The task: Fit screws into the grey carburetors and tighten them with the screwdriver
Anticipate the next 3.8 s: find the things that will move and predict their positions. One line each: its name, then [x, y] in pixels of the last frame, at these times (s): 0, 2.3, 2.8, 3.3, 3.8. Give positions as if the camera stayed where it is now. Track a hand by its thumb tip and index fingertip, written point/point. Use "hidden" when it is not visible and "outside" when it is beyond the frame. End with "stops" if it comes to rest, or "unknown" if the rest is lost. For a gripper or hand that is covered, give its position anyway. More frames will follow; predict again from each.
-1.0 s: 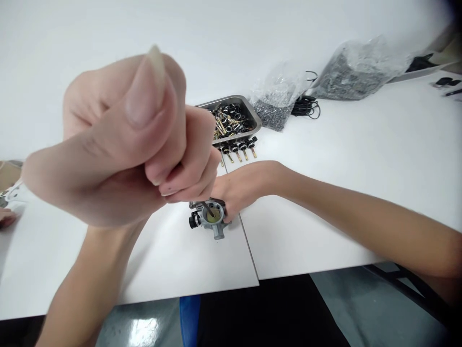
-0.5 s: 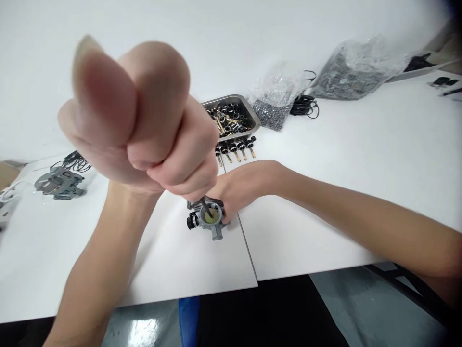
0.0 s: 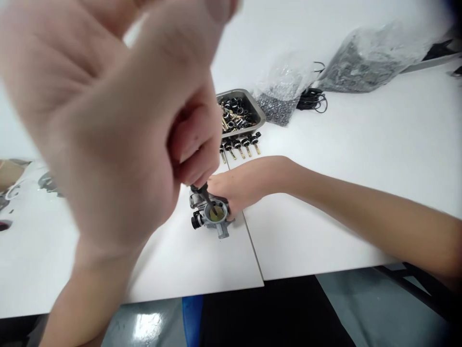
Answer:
red-handled screwdriver: [202, 189] hidden hidden [138, 191] [138, 190]
grey carburetor: [214, 212] [212, 212] [208, 216] [190, 225] [195, 228]
right hand: [232, 220]/[212, 205] [228, 219]/[204, 200] [230, 221]/[193, 196] [220, 227]/[206, 220] [231, 224]/[212, 223]

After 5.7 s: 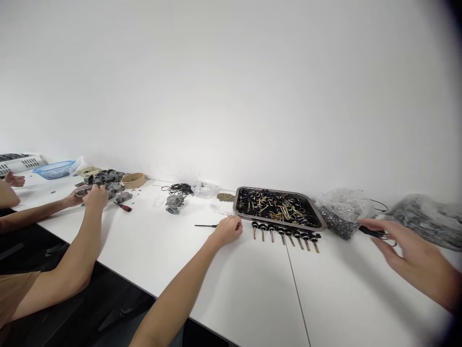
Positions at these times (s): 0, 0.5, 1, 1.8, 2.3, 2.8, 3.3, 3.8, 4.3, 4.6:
grey carburetor: [175, 202] [175, 202] [175, 202] [178, 202] [178, 203] [176, 203] [191, 204] [255, 227] [319, 293] [318, 292]
left hand: [240, 226]/[240, 229] [245, 224]/[243, 226] [237, 216]/[238, 214] [187, 204]/[178, 195] [189, 199]/[178, 195] [188, 199]/[175, 198] [203, 200]/[192, 201] [275, 229]/[261, 219] [358, 315]/[329, 281] [354, 316]/[329, 282]
right hand: [360, 234]/[345, 219] [332, 235]/[320, 230] [341, 235]/[327, 232] [346, 236]/[332, 234] [347, 236]/[334, 236] [348, 236]/[336, 236] [350, 236]/[338, 238] [347, 237]/[338, 242] [350, 236]/[339, 241] [352, 236]/[341, 241]

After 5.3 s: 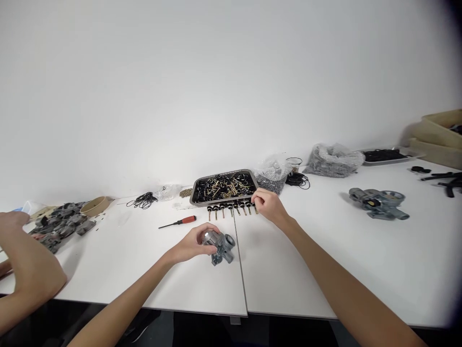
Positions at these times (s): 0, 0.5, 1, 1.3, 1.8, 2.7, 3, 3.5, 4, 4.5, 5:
grey carburetor: [219, 246] [214, 247] [226, 261] stops
brass screw shaft with black head: [209, 212] [209, 212] [209, 212] [209, 212] [209, 210] [188, 256] [200, 261] [205, 261] [216, 262] stops
left hand: [218, 249]/[219, 233] [207, 257]/[211, 237] [215, 263]/[230, 243] [213, 248]/[225, 235] [210, 213]/[208, 207] [189, 249]/[182, 255] [198, 256]/[193, 263] [201, 256]/[198, 262] [213, 259]/[208, 268] [210, 262]/[212, 265] [210, 261]/[212, 262]
right hand: [259, 198]/[255, 205] [257, 200]/[253, 206] [257, 200]/[253, 206] [258, 200]/[253, 206] [257, 200]/[252, 206] [236, 217]/[231, 223] [216, 234]/[214, 242] [213, 245]/[214, 251] [212, 243]/[212, 246] stops

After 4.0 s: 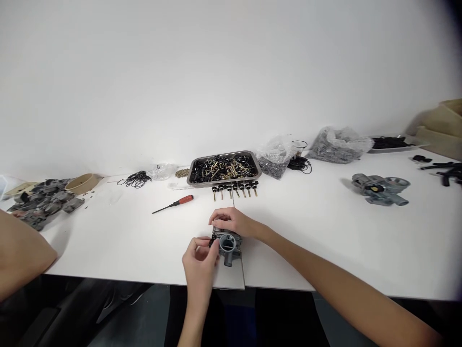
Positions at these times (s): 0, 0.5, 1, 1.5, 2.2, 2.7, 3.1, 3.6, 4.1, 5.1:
left hand: [214, 239]/[208, 248] [211, 242]/[211, 245] [211, 241]/[211, 241] [208, 243]/[210, 238] [209, 245]/[210, 241] [209, 244]/[210, 241] [210, 245]/[210, 241] [209, 243]/[209, 241] [209, 244]/[209, 239] [210, 250]/[213, 245]

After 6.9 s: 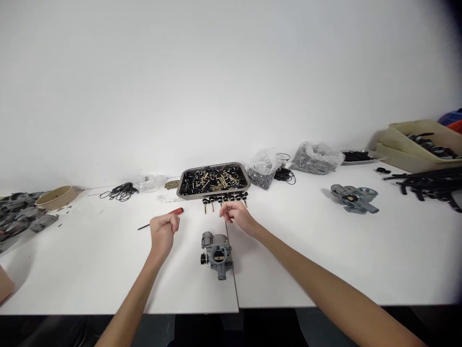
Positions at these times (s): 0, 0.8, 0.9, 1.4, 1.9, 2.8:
left hand: [173, 232]/[171, 235] [187, 220]/[187, 221] [187, 220]/[187, 221] [177, 215]/[181, 208] [177, 215]/[179, 211] [175, 214]/[178, 214]

